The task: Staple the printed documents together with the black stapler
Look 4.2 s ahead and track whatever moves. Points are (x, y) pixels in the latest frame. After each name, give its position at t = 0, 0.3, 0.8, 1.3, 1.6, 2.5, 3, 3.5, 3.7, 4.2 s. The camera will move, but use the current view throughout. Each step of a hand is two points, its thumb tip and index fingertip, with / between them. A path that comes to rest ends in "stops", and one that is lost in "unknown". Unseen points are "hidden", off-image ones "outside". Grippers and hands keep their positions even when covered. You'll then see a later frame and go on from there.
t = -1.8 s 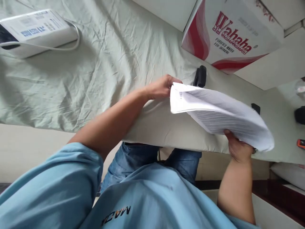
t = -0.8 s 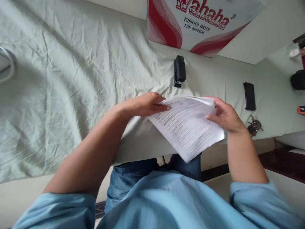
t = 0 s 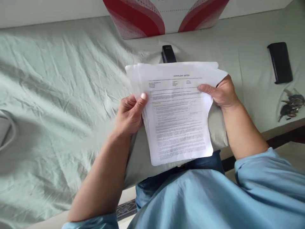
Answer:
stack of printed documents: (177, 113) (175, 108) (180, 104) (180, 110) (178, 110) (176, 112) (173, 102) (179, 98) (183, 93) (185, 97)
left hand: (147, 91)/(151, 90) (137, 83)/(146, 84) (139, 84)/(149, 87) (144, 89)/(152, 91) (145, 90)/(149, 91) (150, 96)/(155, 95) (145, 90)/(148, 89) (140, 87)/(148, 88) (140, 87)/(147, 88) (142, 87)/(149, 87)
right hand: (199, 89)/(203, 74) (206, 79)/(207, 76) (214, 71)/(212, 67) (209, 75)/(207, 71) (210, 74)/(208, 71) (209, 75)/(210, 78) (208, 81)/(209, 62) (204, 75)/(206, 78) (216, 65)/(215, 73) (209, 70)/(210, 76)

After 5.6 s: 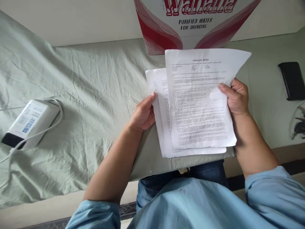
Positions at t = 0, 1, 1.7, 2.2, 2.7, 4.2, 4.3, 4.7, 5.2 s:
stack of printed documents: (196, 104) (192, 104) (186, 108) (184, 110) (182, 89) (209, 88) (208, 101) (212, 146) (206, 130)
left hand: (156, 91)/(163, 95) (158, 92)/(165, 93) (153, 89)/(163, 90) (162, 95)/(165, 92) (148, 86)/(154, 82) (166, 105)/(161, 110) (170, 109)/(164, 116) (187, 129)/(181, 135) (172, 100)/(173, 97)
right hand: (218, 84)/(219, 83) (210, 89)/(212, 83) (211, 88)/(215, 91) (208, 90)/(212, 88) (220, 134)/(213, 116) (227, 129)/(225, 123) (229, 139)/(226, 134) (249, 125)/(237, 101) (213, 95)/(210, 97)

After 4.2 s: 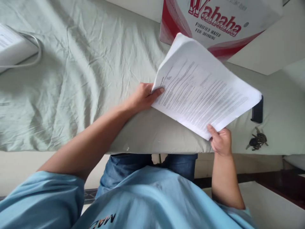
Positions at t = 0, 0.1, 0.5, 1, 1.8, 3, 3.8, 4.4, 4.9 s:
stack of printed documents: (202, 89) (198, 100) (190, 139) (188, 126) (189, 123) (190, 123) (190, 129) (189, 123) (188, 108)
left hand: (162, 91)/(156, 95) (165, 96)/(156, 101) (174, 119)/(166, 124) (168, 90)/(169, 89) (167, 86)/(171, 86) (167, 90)/(186, 81) (168, 85)/(177, 73) (175, 91)/(170, 92) (174, 77)/(175, 82)
right hand: (206, 128)/(205, 124) (204, 137)/(203, 134) (222, 126)/(218, 108) (203, 98)/(199, 100) (205, 95)/(210, 104) (208, 96)/(208, 99) (204, 100)/(204, 103) (212, 94)/(211, 95) (215, 88)/(215, 85)

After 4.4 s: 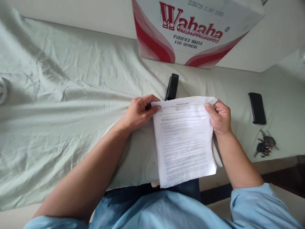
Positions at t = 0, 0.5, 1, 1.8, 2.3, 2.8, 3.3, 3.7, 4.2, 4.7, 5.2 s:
stack of printed documents: (184, 141) (180, 125) (183, 122) (181, 127) (178, 126) (179, 126) (178, 126) (178, 112) (178, 74) (193, 93) (199, 95)
left hand: (162, 108)/(158, 109) (156, 96)/(160, 99) (150, 87)/(157, 92) (152, 90)/(165, 94) (153, 91)/(163, 98) (156, 92)/(164, 98) (162, 102)/(168, 103) (152, 89)/(157, 92) (139, 83)/(143, 78) (145, 102)/(144, 99) (152, 106)/(148, 107)
right hand: (204, 105)/(204, 104) (206, 98)/(206, 94) (215, 98)/(214, 96) (207, 101)/(205, 99) (207, 100)/(206, 97) (210, 100)/(211, 103) (207, 100)/(209, 105) (216, 100)/(207, 95) (204, 106)/(215, 88) (212, 112)/(224, 96) (207, 109)/(217, 93)

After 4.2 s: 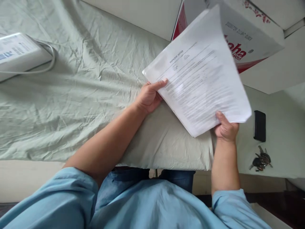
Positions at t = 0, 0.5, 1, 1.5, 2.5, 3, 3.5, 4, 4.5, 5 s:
stack of printed documents: (202, 79) (211, 98) (215, 101) (211, 92) (192, 141) stops
black stapler: (193, 80) (193, 80) (193, 80) (193, 80) (193, 80) (193, 80) (193, 80) (192, 88) stops
left hand: (169, 79)/(170, 76) (168, 96)/(165, 94) (173, 101)/(166, 101) (175, 94)/(166, 99) (180, 106)/(181, 107) (180, 101)/(179, 103) (178, 101)/(178, 104) (185, 102)/(198, 93) (180, 99)/(197, 94) (179, 98)/(196, 96)
right hand: (217, 112)/(229, 99) (222, 118)/(235, 107) (218, 115)/(229, 103) (215, 118)/(221, 105) (208, 113)/(207, 114) (208, 115)/(207, 115) (212, 112)/(212, 115) stops

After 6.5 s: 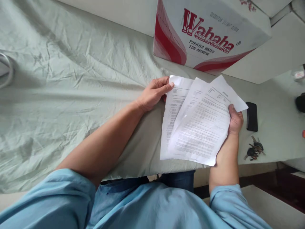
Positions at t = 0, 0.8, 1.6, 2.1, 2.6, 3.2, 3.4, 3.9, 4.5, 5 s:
stack of printed documents: (200, 122) (192, 124) (191, 123) (190, 123) (192, 122) (196, 122) (192, 125) (190, 126) (189, 125) (189, 120)
left hand: (177, 80)/(171, 92) (184, 96)/(169, 103) (187, 94)/(167, 103) (186, 90)/(163, 99) (185, 91)/(164, 99) (186, 92)/(164, 99) (187, 93)/(164, 99) (187, 94)/(165, 100) (187, 95)/(165, 100) (185, 90)/(164, 98)
right hand: (230, 104)/(227, 103) (218, 104)/(217, 102) (219, 104)/(219, 101) (219, 103)/(218, 101) (225, 104)/(225, 103) (236, 108)/(233, 108) (227, 106)/(227, 109) (223, 106)/(222, 106) (222, 105)/(221, 105) (221, 105)/(223, 100)

